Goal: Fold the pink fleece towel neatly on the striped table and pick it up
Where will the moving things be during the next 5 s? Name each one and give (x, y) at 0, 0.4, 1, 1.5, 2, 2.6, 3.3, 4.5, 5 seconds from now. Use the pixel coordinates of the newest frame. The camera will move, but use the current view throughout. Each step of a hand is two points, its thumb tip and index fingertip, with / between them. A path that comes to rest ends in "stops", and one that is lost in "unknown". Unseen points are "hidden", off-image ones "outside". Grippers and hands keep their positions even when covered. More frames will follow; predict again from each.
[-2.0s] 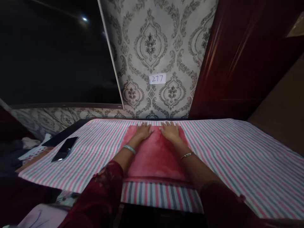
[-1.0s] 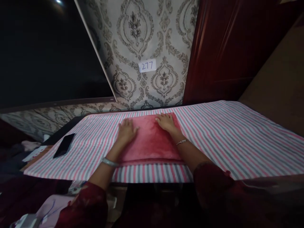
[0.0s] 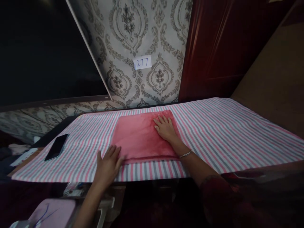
left hand: (121, 156)/(121, 147) (159, 120)/(165, 116) (168, 124)/(171, 117) (168, 123)/(171, 115) (152, 118)/(148, 112) unknown
right hand: (156, 126)/(154, 119) (152, 137)/(148, 129) (154, 150)/(149, 139) (161, 167)/(153, 151) (157, 119)/(160, 111) (158, 129)/(159, 120) (169, 129)/(163, 121) (156, 123)/(154, 117) (145, 159)/(137, 150)

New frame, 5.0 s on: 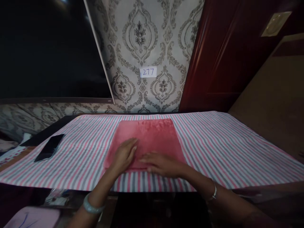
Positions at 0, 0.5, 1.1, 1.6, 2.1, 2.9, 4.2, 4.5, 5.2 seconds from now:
pink fleece towel: (146, 142) (146, 142) (146, 142) (146, 142) (146, 142) (145, 143) (150, 153) (150, 154) (148, 154)
left hand: (135, 147)/(139, 140) (145, 129)/(142, 121) (129, 128)/(124, 123) (130, 132)/(128, 124) (131, 135)/(131, 128) (111, 166)/(119, 155) (126, 126)/(124, 126) (126, 124)/(122, 122) (149, 130)/(146, 124)
right hand: (146, 168)/(138, 158) (155, 126)/(156, 120) (155, 128)/(157, 122) (145, 132)/(145, 125) (155, 177)/(146, 160) (180, 161)/(168, 152) (170, 127)/(172, 123) (174, 123)/(177, 120) (159, 128)/(159, 125)

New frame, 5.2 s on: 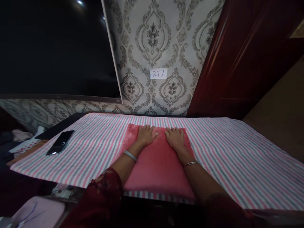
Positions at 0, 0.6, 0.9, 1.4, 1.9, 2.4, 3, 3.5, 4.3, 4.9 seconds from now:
left hand: (156, 132)/(153, 126) (140, 126)/(137, 123) (150, 131)/(148, 125) (149, 131)/(148, 126) (149, 131)/(148, 126) (134, 127)/(129, 124) (171, 137)/(172, 130) (143, 131)/(141, 126) (173, 159)/(168, 144) (124, 154)/(120, 144)
right hand: (167, 131)/(167, 129) (167, 131)/(167, 130) (167, 131)/(167, 128) (152, 131)/(151, 127) (170, 131)/(171, 128) (171, 130)/(171, 128) (174, 132)/(173, 128) (174, 132)/(173, 128) (167, 140)/(165, 133) (168, 140)/(166, 133)

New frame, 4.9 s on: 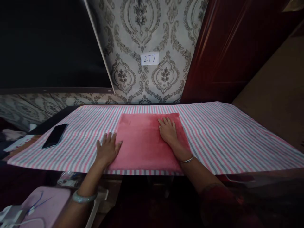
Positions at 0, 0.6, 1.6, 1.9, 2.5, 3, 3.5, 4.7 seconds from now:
left hand: (120, 142)/(115, 133) (141, 136)/(141, 127) (144, 116)/(144, 110) (146, 119)/(144, 114) (145, 118)/(142, 114) (127, 117)/(123, 115) (126, 116)/(121, 115) (124, 116)/(119, 116)
right hand: (161, 126)/(159, 120) (146, 140)/(146, 131) (150, 115)/(148, 110) (148, 119)/(148, 115) (165, 117)/(167, 116) (168, 115)/(171, 112) (178, 117)/(177, 118) (175, 112)/(174, 114)

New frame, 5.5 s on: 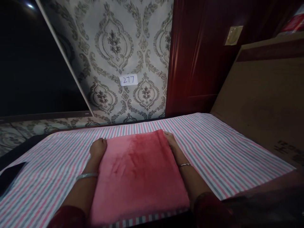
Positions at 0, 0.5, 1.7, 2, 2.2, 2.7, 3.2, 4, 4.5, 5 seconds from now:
left hand: (104, 139)/(104, 143) (104, 139)/(104, 143) (106, 139)/(105, 144) (101, 137)/(101, 141) (95, 137)/(98, 141) (104, 140)/(102, 145) (104, 142)/(101, 141) (104, 143)/(101, 142) (104, 143)/(101, 145) (99, 166)/(94, 172)
right hand: (157, 131)/(157, 133) (159, 131)/(158, 131) (157, 135)/(155, 133) (162, 132)/(162, 134) (166, 131)/(165, 134) (161, 132)/(159, 129) (164, 132)/(160, 129) (164, 131)/(161, 131) (164, 137)/(164, 140) (163, 152)/(163, 150)

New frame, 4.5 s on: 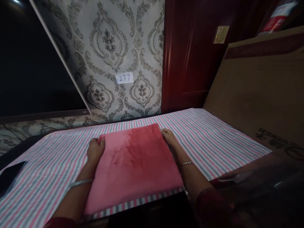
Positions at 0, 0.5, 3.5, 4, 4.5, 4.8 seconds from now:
left hand: (103, 139)/(100, 141) (100, 159)/(95, 165) unknown
right hand: (160, 130)/(160, 134) (159, 144)/(159, 142) (172, 168)/(174, 166) (161, 143)/(161, 144) (164, 135)/(162, 140) (166, 143)/(163, 146)

